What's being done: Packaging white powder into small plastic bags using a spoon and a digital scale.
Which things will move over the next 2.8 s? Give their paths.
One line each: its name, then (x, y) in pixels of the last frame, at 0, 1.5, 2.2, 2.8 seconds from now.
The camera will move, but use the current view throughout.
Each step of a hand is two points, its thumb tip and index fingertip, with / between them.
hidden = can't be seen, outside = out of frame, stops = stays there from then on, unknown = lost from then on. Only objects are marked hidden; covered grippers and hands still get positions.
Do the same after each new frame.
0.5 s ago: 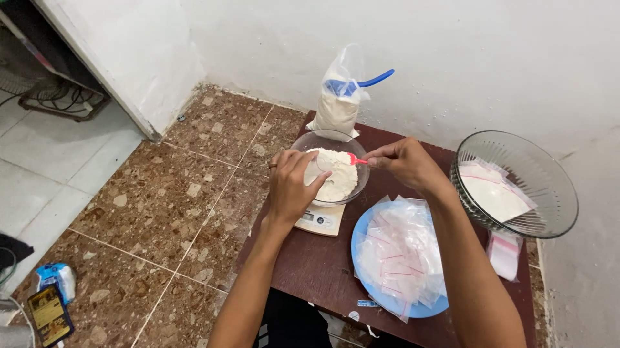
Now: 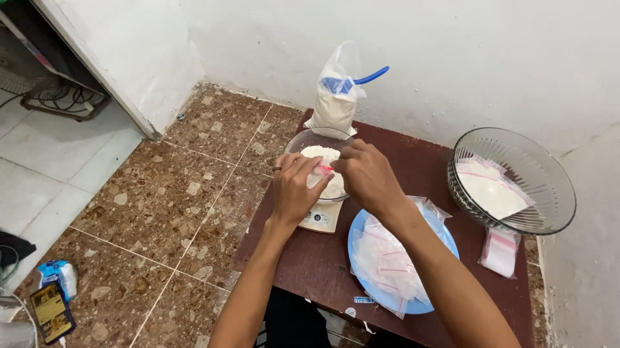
small red plastic spoon: (328, 169) (358, 166) (353, 157) (343, 188)
small clear zip bag: (316, 175) (319, 176) (320, 174) (331, 179)
left hand: (332, 176)/(321, 160) (328, 179)/(319, 161) (331, 177)/(321, 159) (342, 184)/(332, 164)
right hand: (340, 167)/(338, 175) (369, 165)/(365, 161) (368, 155)/(364, 154) (350, 182)/(349, 179)

